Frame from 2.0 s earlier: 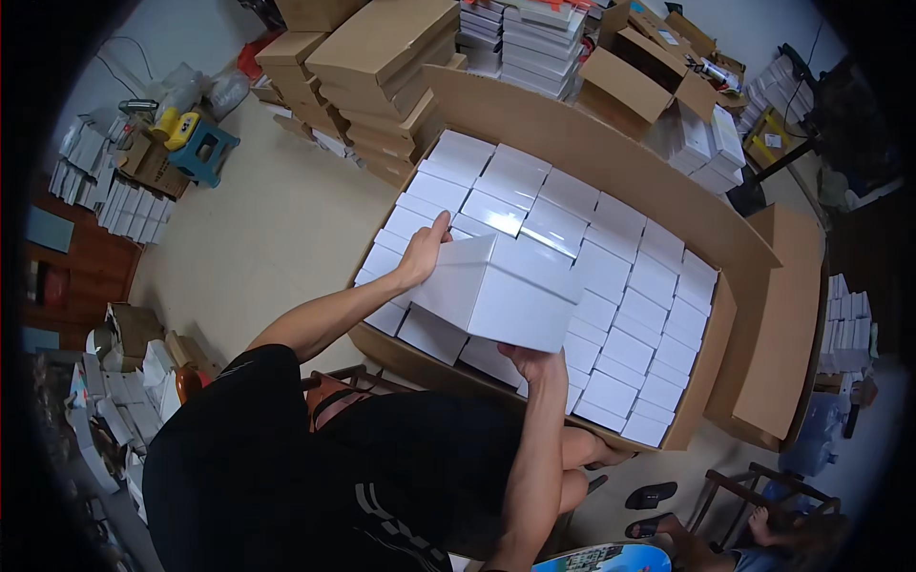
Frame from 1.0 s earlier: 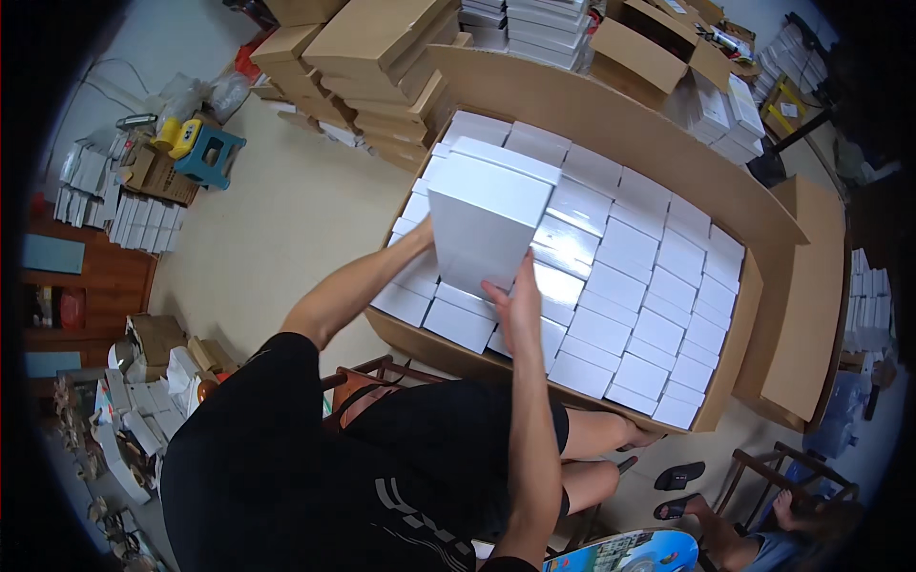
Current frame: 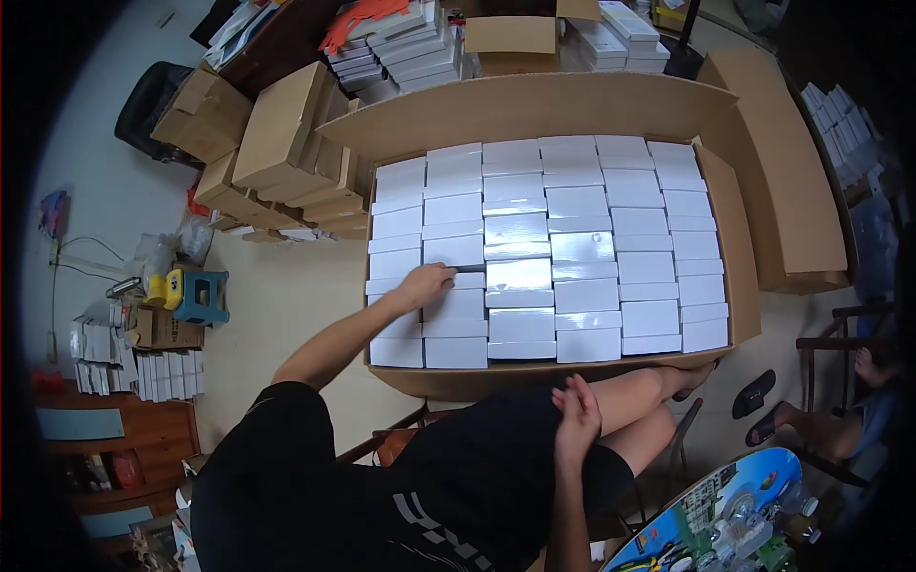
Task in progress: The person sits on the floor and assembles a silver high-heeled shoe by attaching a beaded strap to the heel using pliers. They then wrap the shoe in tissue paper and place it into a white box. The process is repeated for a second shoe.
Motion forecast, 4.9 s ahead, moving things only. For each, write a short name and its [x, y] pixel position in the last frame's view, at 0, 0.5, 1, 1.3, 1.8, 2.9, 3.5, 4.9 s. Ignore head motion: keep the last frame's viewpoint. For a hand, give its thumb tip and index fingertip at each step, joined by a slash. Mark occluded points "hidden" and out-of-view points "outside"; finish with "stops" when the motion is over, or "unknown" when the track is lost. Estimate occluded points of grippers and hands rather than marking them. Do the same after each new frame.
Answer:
white shoebox base: [455, 250] [456, 250] [457, 250] [454, 227] [659, 290] [683, 281] [669, 270] [669, 270]
white shoebox lid: [454, 229] [457, 225] [456, 222] [444, 159] [666, 298] [599, 243] stops
silver high-heeled sandal with beaded strap: hidden hidden hidden hidden hidden [688, 281] [637, 414] [621, 425]
left hand: [450, 282]/[448, 279] [451, 264]/[477, 225] [444, 263]/[473, 218] [403, 227]/[437, 158] [601, 354]/[627, 382] [626, 323]/[628, 329] [623, 463]/[636, 445] [620, 442]/[629, 424]
right hand: [570, 391]/[575, 376] [599, 433]/[598, 423] [576, 423]/[576, 412] [541, 377]/[535, 363] [688, 305]/[688, 277] [684, 306]/[693, 300] [651, 458]/[643, 435] [620, 500]/[639, 486]

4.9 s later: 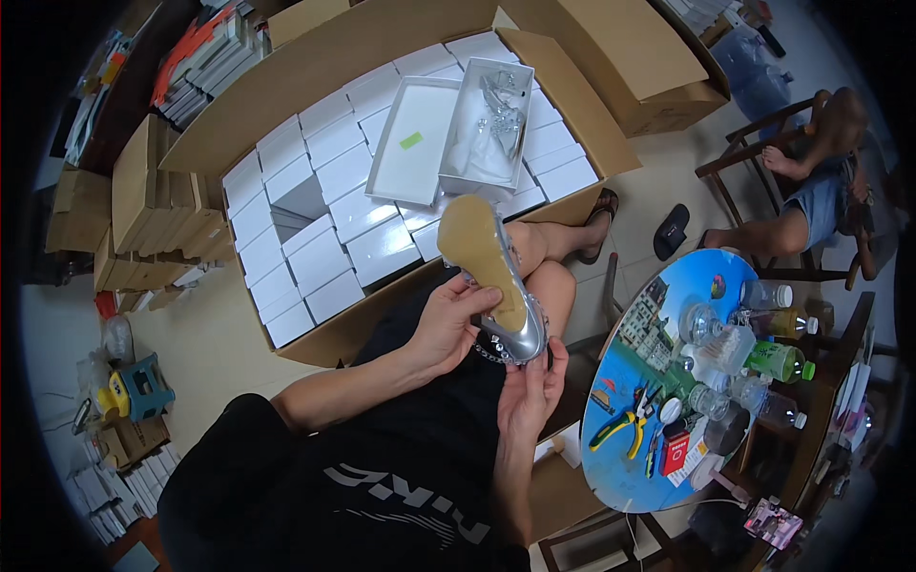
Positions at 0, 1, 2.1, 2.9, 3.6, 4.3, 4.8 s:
silver high-heeled sandal with beaded strap: [490, 277] [473, 357] [465, 364] [475, 352] [482, 348] [472, 348] [502, 338]
left hand: [493, 292]/[498, 273] [458, 368]/[462, 379] [465, 342]/[451, 367] [451, 401]/[433, 381] [488, 360]/[460, 369] [477, 344]/[467, 368] [497, 366]/[484, 383]
right hand: [537, 357]/[555, 337] [465, 386]/[471, 365] [513, 390]/[520, 375] [500, 377]/[499, 367] [489, 381]/[499, 369] [513, 381]/[518, 368] [530, 338]/[528, 313]

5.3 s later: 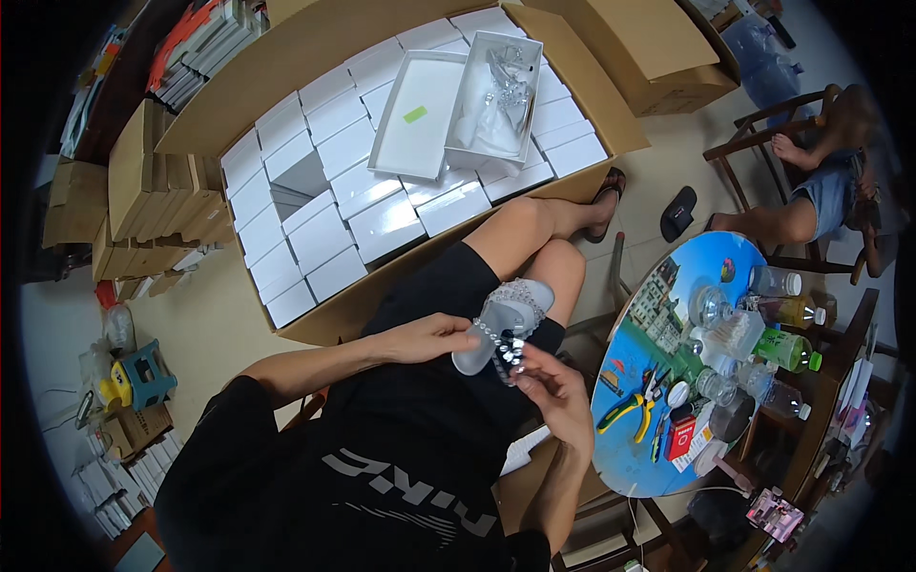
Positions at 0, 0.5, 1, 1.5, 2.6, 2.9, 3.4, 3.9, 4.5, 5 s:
silver high-heeled sandal with beaded strap: [501, 325] [493, 303] [477, 274] [502, 269] [496, 267] [506, 276] [522, 295] [552, 307] [526, 307] [519, 304]
small white foam insert: [518, 300] [514, 295] [498, 264] [479, 331] [608, 281] [514, 290] [546, 275] hidden hidden hidden
left hand: [470, 352]/[479, 346] [462, 321]/[458, 333] [425, 305]/[435, 311] [466, 327]/[458, 323] [432, 269]/[465, 285] [469, 320]/[472, 321] [492, 353]/[479, 342] [472, 341]/[485, 313] [472, 306]/[496, 265] [463, 286]/[492, 265]
right hand: [517, 381]/[519, 349] [502, 359]/[498, 354] [532, 344]/[544, 335] [497, 358]/[499, 340] [613, 283]/[616, 288] [534, 310]/[537, 294] [548, 275]/[584, 253] [656, 301]/[632, 264] [629, 290]/[602, 243] [617, 291]/[591, 251]

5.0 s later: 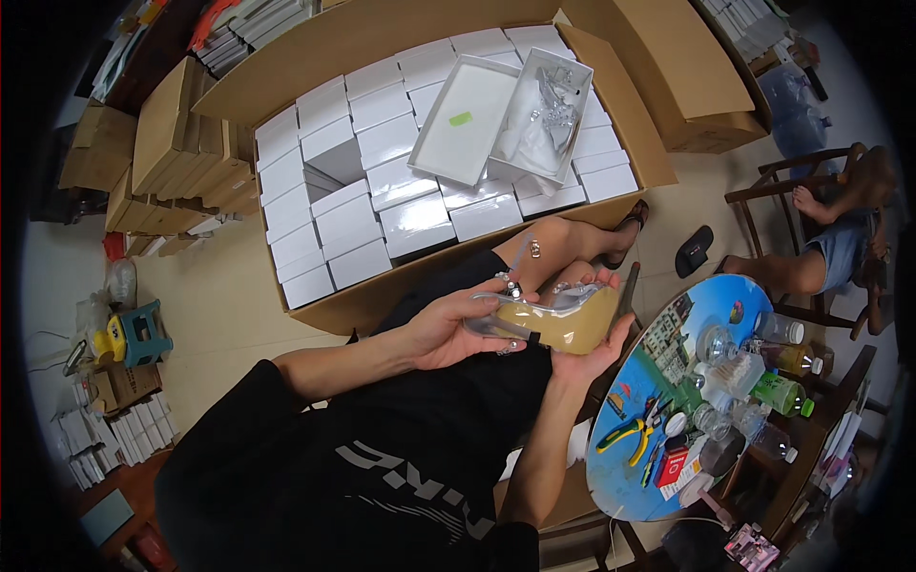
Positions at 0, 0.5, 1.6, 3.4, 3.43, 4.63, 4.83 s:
silver high-heeled sandal with beaded strap: [542, 319] [542, 317] [516, 327] [485, 266] [486, 267] [569, 289] [579, 288]
small white foam insert: hidden hidden [526, 319] [501, 258] [502, 259] [588, 283] [596, 276]
left hand: [495, 295]/[522, 278] [491, 280]/[519, 286] [468, 377]/[485, 372] [417, 274]/[443, 274] [421, 276]/[446, 277] [500, 278]/[503, 277] [522, 159]/[520, 150]
right hand: [633, 318]/[614, 277] [629, 320]/[610, 282] [503, 367]/[509, 359] [550, 368]/[558, 358] [551, 365]/[557, 356] [522, 328]/[541, 294] [544, 326]/[554, 297]

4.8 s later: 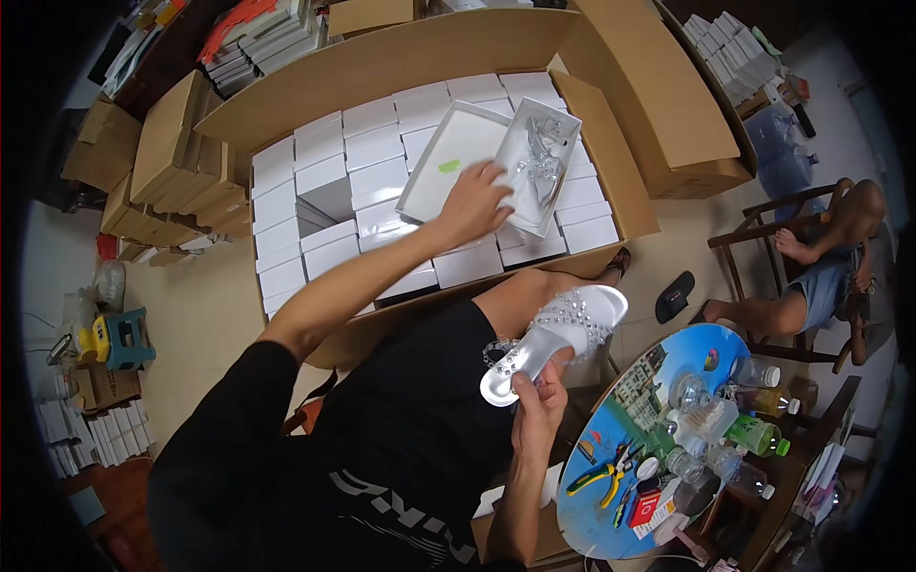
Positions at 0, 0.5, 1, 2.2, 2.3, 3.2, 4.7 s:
silver high-heeled sandal with beaded strap: [552, 340] [546, 363] [534, 430] [468, 425] [470, 423] [501, 372] [443, 186]
small white foam insert: [570, 329] [561, 338] [542, 411] [468, 403] [469, 401] hidden hidden
white tissue shoe bag: [518, 193] [519, 172] [494, 350] [494, 341] [492, 341] [507, 331] [446, 196]
left hand: [504, 211]/[503, 202] [508, 135]/[505, 141] [468, 302]/[480, 292] [449, 351]/[445, 349] [448, 350]/[446, 345] [454, 387]/[472, 382] [422, 173]/[425, 172]
right hand: [517, 376]/[528, 347] [550, 406]/[525, 376] [515, 474]/[528, 438] [475, 467]/[473, 437] [479, 461]/[470, 435] [499, 405]/[500, 379] [516, 366]/[548, 350]

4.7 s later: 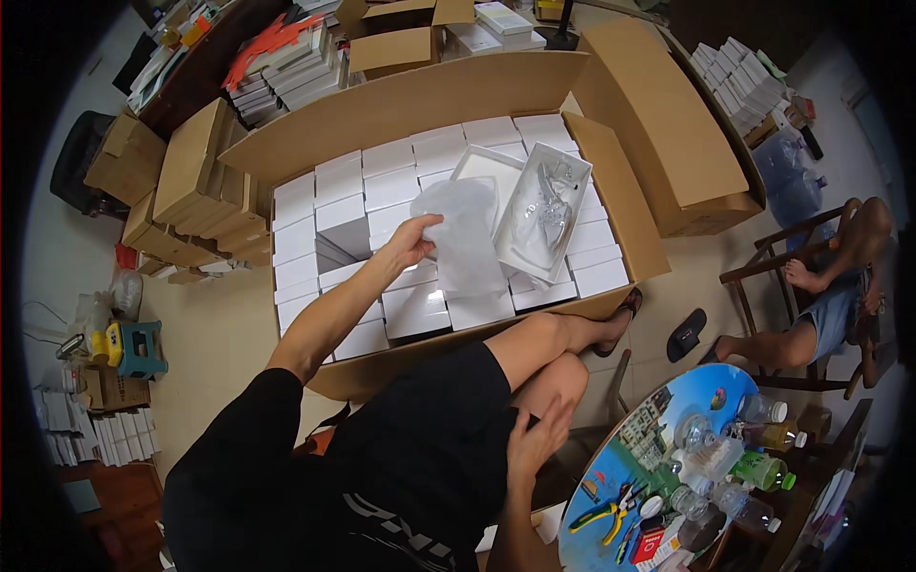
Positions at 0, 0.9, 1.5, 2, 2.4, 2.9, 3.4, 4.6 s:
silver high-heeled sandal with beaded strap: [547, 209] [533, 242] [487, 425] [465, 414] [457, 412] [468, 416] [451, 412] [448, 410]
left hand: [439, 217]/[443, 216] [527, 227]/[530, 226] [430, 436]/[425, 415] [435, 401]/[444, 398] [453, 426]/[464, 415] [429, 453]/[423, 442] [425, 446]/[423, 440] [381, 341]/[366, 355]
right hand: [524, 407]/[557, 393] [551, 398]/[586, 385] [536, 422]/[541, 405] [465, 467]/[462, 451] [460, 452]/[462, 439] [449, 457]/[449, 446] [459, 446]/[459, 434] [479, 429]/[467, 418]

